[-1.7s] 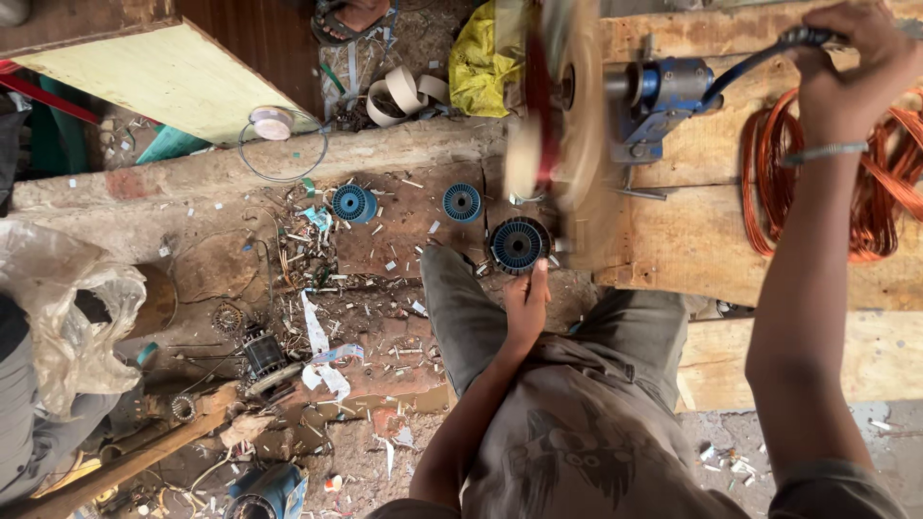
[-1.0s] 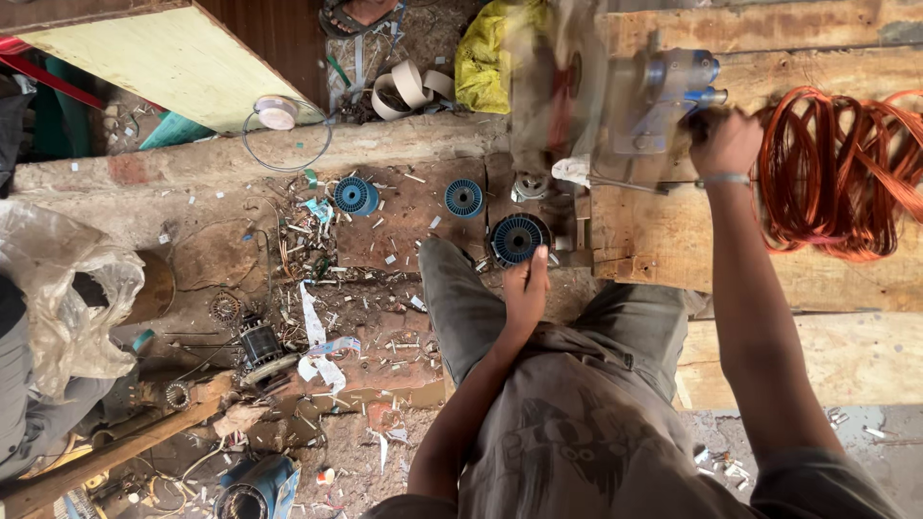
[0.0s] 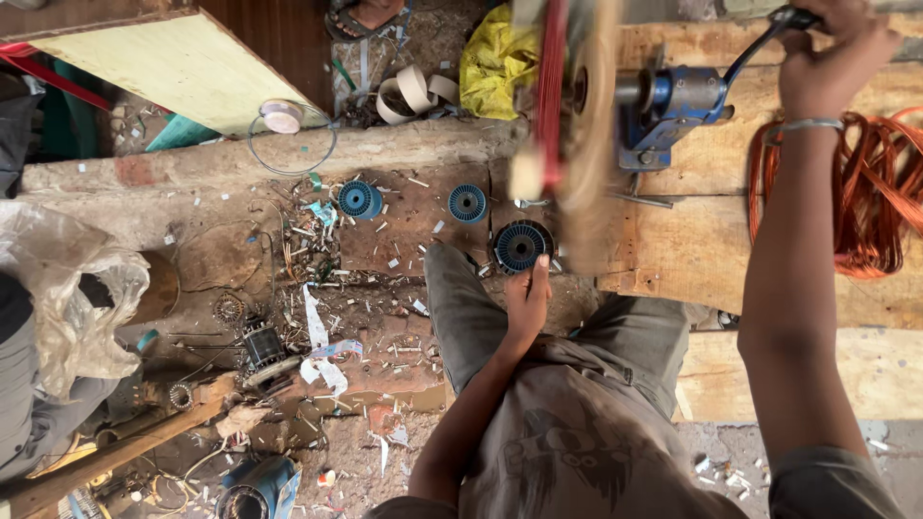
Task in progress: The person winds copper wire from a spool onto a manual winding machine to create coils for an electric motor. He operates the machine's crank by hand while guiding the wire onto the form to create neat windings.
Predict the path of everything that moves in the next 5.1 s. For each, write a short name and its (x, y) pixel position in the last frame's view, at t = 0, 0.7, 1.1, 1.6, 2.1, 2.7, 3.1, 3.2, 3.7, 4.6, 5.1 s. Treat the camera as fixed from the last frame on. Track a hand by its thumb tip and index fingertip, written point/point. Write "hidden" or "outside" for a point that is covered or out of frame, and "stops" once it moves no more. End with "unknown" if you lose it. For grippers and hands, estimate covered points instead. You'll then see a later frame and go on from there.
blue crank with black handle: (776, 24) (701, 167) (768, 150) (771, 19) (708, 125) (767, 144) (783, 19) (762, 15) (704, 138) (765, 11) (717, 118)
wooden winding form with two pegs: (584, 104) (578, 99) (583, 82) (590, 84) (588, 100) (583, 80) (586, 86) (587, 95) (590, 96) (588, 77) (595, 101)
dark red copper wire coil: (551, 94) (565, 103) (571, 72) (570, 55) (549, 88) (563, 62) (556, 76) (550, 85) (570, 115) (569, 56) (556, 91)
left hand: (544, 262)/(540, 300) (543, 257)/(543, 294) (544, 257)/(542, 293) (544, 259)/(542, 296) (541, 259)/(541, 295) (538, 260)/(542, 295) (537, 263)/(538, 299) (536, 262)/(537, 299) (540, 253)/(543, 289) (540, 247)/(542, 287) (547, 228)/(538, 267)
right hand: (798, 24)/(795, 1) (711, 174)/(705, 168) (808, 149)/(789, 140) (793, 20)/(784, 4) (702, 134)/(710, 131) (806, 145)/(789, 136) (807, 15)/(804, 4) (781, 19)/(776, 4) (699, 150)/(709, 144) (785, 19)/(779, 4) (711, 130)/(714, 124)

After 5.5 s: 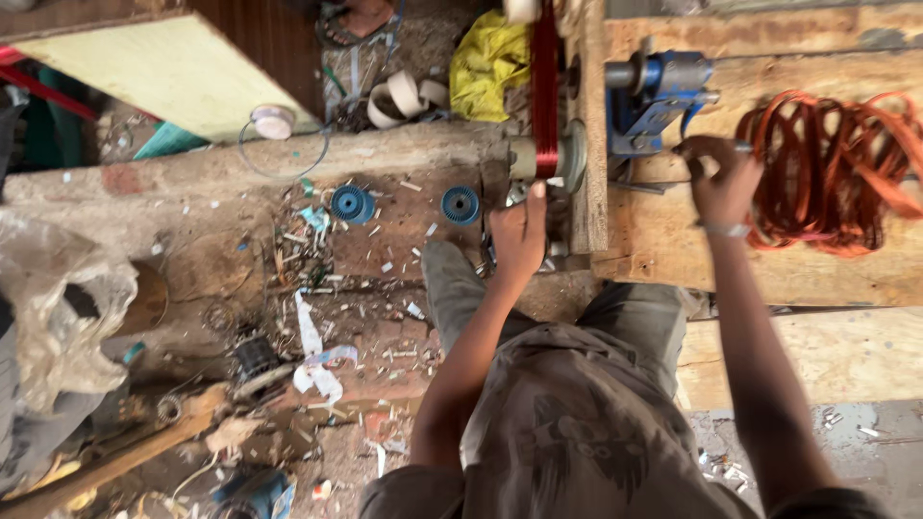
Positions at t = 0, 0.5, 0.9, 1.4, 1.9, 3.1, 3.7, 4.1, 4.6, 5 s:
blue crank with black handle: (685, 141) (726, 170) stops
wooden winding form with two pegs: (584, 94) (580, 100) (596, 123) (589, 116) (582, 109) (587, 85) (629, 110) stops
dark red copper wire coil: (545, 89) (539, 96) (563, 140) hidden hidden (559, 70) (564, 86) (568, 100) stops
left hand: (539, 190)/(532, 231) (536, 218)/(533, 263) (550, 146)/(557, 97) (564, 51)/(567, 25) (534, 53)/(548, 30) (531, 53)/(537, 23) (613, 97)/(623, 88) (471, 167)/(493, 149) (534, 142)/(551, 143) (516, 131)/(530, 127)
right hand: (680, 162)/(683, 148) (691, 200)/(686, 159) (664, 115)/(663, 116) (583, 87)/(565, 40) (568, 60)/(589, 39) (542, 33)/(554, 42) (726, 123)/(731, 118) (631, 263)/(627, 266) (663, 89)/(663, 93) (614, 155)/(618, 166)

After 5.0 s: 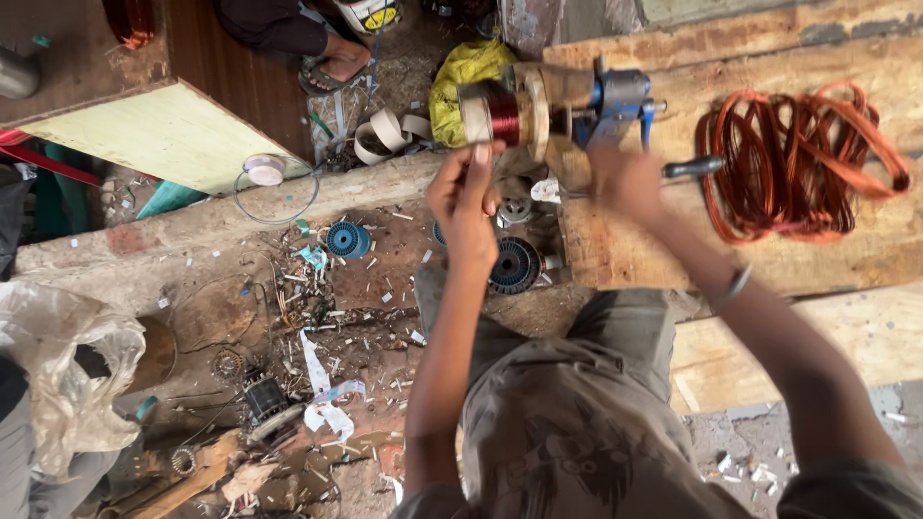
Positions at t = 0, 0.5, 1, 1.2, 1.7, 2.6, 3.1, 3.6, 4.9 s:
wooden winding form with two pegs: (534, 115) (556, 75) (553, 54) (555, 57) (539, 107) stops
dark red copper wire coil: (503, 117) (516, 91) (501, 94) (504, 92) (488, 108) (536, 277) (537, 252) (552, 271) (547, 268)
left hand: (477, 157)/(491, 152) (548, 46)/(532, 57) (545, 22)/(514, 38) (551, 27)/(509, 39) (496, 6)/(490, 30) (550, 233)/(552, 237) (529, 243)/(531, 235) (545, 235)/(543, 234) (531, 248)/(540, 247)
right hand: (581, 169)/(586, 179) (512, 162)/(503, 167) (513, 159)/(494, 156) (510, 161)/(493, 155) (490, 161)/(484, 155) (582, 211)/(577, 232) (558, 251)/(543, 236) (554, 216)/(565, 223) (558, 266)/(570, 260)

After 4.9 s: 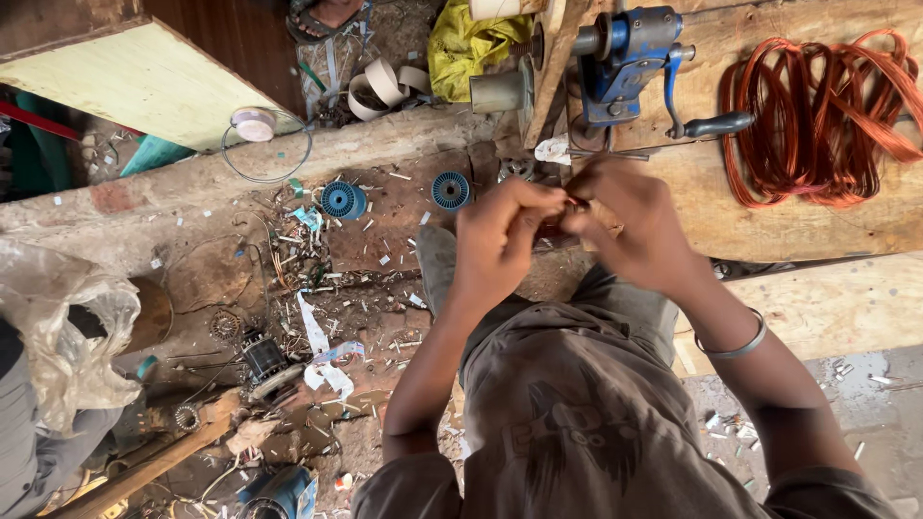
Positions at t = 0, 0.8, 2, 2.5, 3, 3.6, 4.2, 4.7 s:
blue crank with black handle: (701, 128) (701, 128) (695, 115) (690, 73) outside (677, 65) (709, 122) outside
wooden winding form with two pegs: (545, 50) (545, 50) (548, 61) (550, 75) (546, 65) (537, 64) (543, 49) (537, 46)
dark red copper wire coil: (562, 216) (660, 257) hidden hidden hidden hidden hidden hidden
dark red copper wire coil: hidden hidden hidden hidden (512, 84) hidden hidden (503, 60)
left hand: (541, 198)/(551, 197) (520, 184)/(526, 139) (509, 204)/(526, 214) (518, 228)/(531, 252) stops
right hand: (572, 215)/(584, 211) (763, 245)/(761, 232) (670, 102)/(674, 77) (694, 77)/(683, 52) outside (666, 73)/(664, 46) (709, 126)/(718, 123) outside

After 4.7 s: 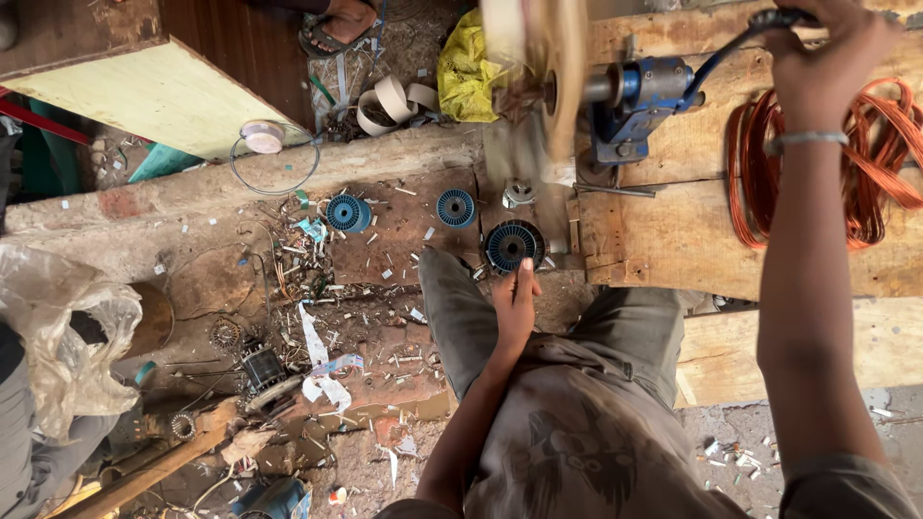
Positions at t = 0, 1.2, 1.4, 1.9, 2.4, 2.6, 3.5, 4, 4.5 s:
blue crank with black handle: (759, 24) (744, 141) (771, 66) (702, 58) (692, 174) (733, 159) (700, 101) (726, 168) (740, 3)
wooden winding form with two pegs: (554, 89) (562, 109) (560, 106) (562, 103) (558, 111) (553, 97) (560, 102) (562, 108) (559, 90)
dark red copper wire coil: (519, 98) (517, 102) (535, 126) (526, 92) (518, 98) (529, 82) (527, 100) (526, 110) (515, 87)
right hand: (783, 20)/(787, 4) (767, 128)/(767, 126) (802, 63)/(793, 48) (718, 37)/(714, 36) (706, 176)/(704, 170) (751, 163)/(746, 153) (685, 101)/(699, 92) (740, 157)/(743, 158) (757, 9)/outside

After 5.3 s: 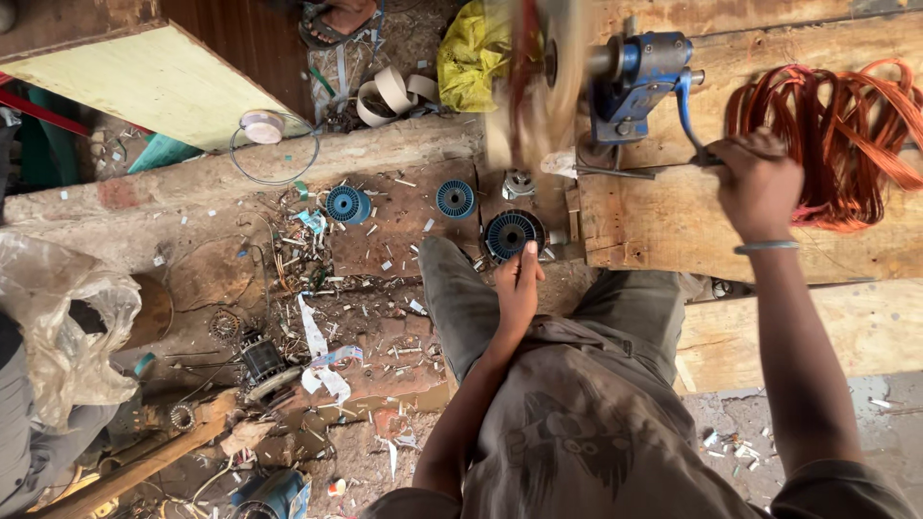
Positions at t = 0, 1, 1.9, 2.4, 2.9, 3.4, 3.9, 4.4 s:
blue crank with black handle: (704, 154) (701, 83) outside (697, 86) (727, 135) outside (680, 110) (744, 102)
dark red copper wire coil: (522, 75) (528, 80) (522, 80) (549, 81) (529, 64) (540, 49) (525, 75) (523, 71)
right hand: (706, 158)/(712, 151) (691, 84)/(691, 78) outside (689, 96)/(698, 81) (745, 125)/(739, 121) outside (674, 119)/(687, 110) (762, 97)/(763, 86)

